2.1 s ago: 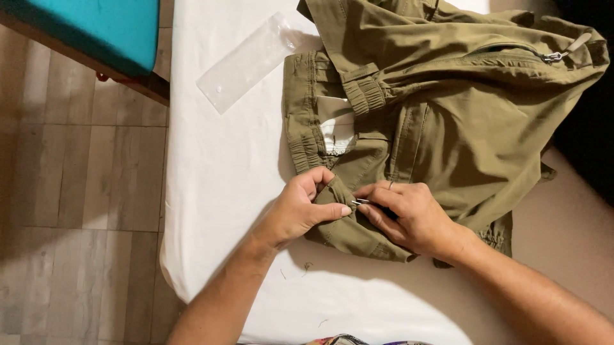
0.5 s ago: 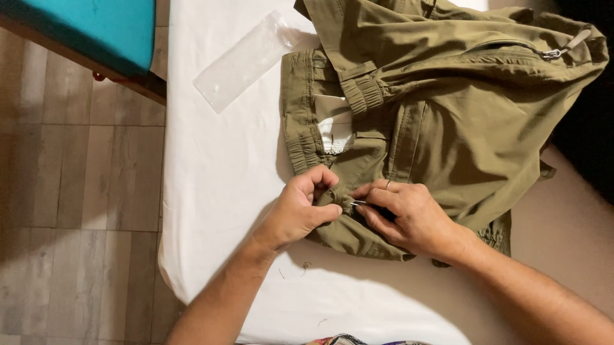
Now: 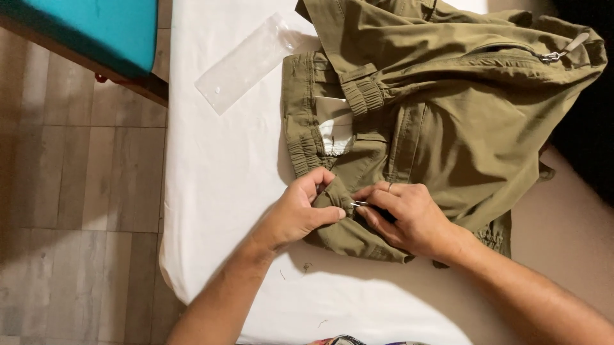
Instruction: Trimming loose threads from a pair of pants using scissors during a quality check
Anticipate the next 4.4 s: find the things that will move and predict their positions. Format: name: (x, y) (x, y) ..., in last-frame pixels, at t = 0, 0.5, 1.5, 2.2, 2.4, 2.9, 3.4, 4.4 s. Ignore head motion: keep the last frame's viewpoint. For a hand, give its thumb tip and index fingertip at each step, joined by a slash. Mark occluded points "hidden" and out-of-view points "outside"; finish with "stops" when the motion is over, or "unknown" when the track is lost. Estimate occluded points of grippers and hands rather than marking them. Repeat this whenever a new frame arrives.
left hand: (348, 220)/(350, 197) (357, 222)/(353, 192) (349, 220)/(352, 211) (346, 224)/(355, 215) (343, 222)/(353, 211) (344, 223)/(354, 209) (345, 222)/(353, 209) (350, 215)/(354, 198)

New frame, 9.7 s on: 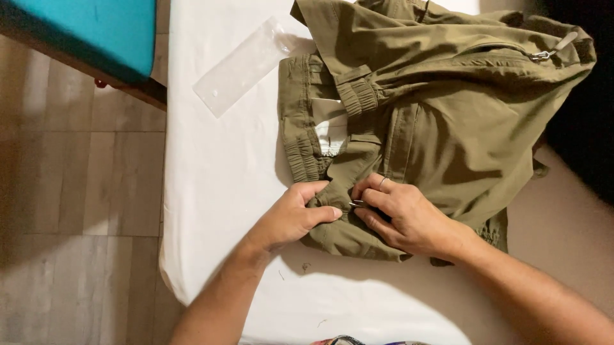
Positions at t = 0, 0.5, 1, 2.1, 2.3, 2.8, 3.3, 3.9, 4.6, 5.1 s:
small black thread snips: (369, 208) (369, 208) (368, 207) (374, 204) stops
left hand: (344, 220)/(352, 205) (342, 219)/(351, 206) (343, 218)/(352, 201) (347, 215)/(345, 185) (349, 217)/(346, 186) (342, 217)/(337, 184) (351, 220)/(345, 184) (343, 214)/(331, 179) stops
right hand: (355, 210)/(366, 213) (355, 210)/(366, 213) (354, 207)/(367, 212) (359, 204)/(372, 209) (359, 203)/(369, 208) (358, 202)/(371, 207) (358, 202)/(372, 208) (360, 195)/(372, 202) (359, 200)/(372, 206) (359, 200)/(374, 206)

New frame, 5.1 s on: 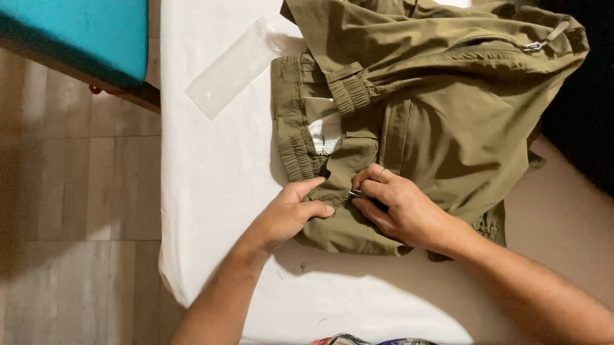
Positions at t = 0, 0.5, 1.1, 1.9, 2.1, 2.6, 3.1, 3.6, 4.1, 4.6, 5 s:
small black thread snips: (370, 199) (370, 197) (376, 187) (382, 194) (377, 198) (373, 198) (372, 198) (372, 197) stops
left hand: (334, 213)/(326, 181) (347, 213)/(340, 177) (337, 217)/(348, 186) (346, 205)/(350, 193) (345, 206)/(351, 194) (347, 202)/(353, 192) (345, 202)/(352, 192) (348, 202)/(355, 192) stops
right hand: (355, 201)/(371, 205) (352, 197)/(368, 201) (361, 184)/(374, 196) (365, 192)/(381, 200) (360, 201)/(376, 205) (358, 201)/(369, 203) (356, 202)/(371, 203) (356, 199)/(368, 199) stops

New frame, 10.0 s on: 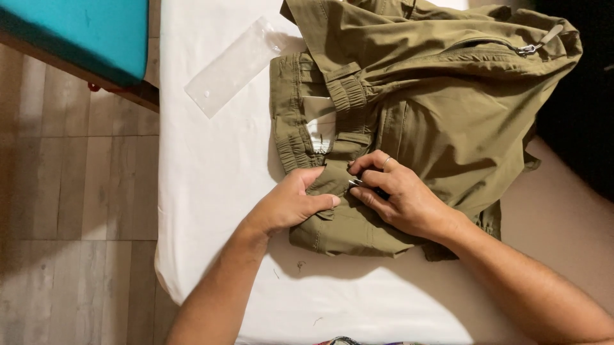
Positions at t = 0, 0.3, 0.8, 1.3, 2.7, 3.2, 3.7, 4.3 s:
small black thread snips: (370, 188) (372, 184) (370, 193) (370, 194) (370, 195) (398, 183) (372, 191) (383, 179)
right hand: (354, 191)/(368, 195) (355, 185)/(371, 192) (353, 196)/(368, 198) (354, 196)/(367, 199) (353, 197)/(368, 201) (375, 177)/(370, 183) (355, 196)/(375, 193) (364, 181)/(387, 185)

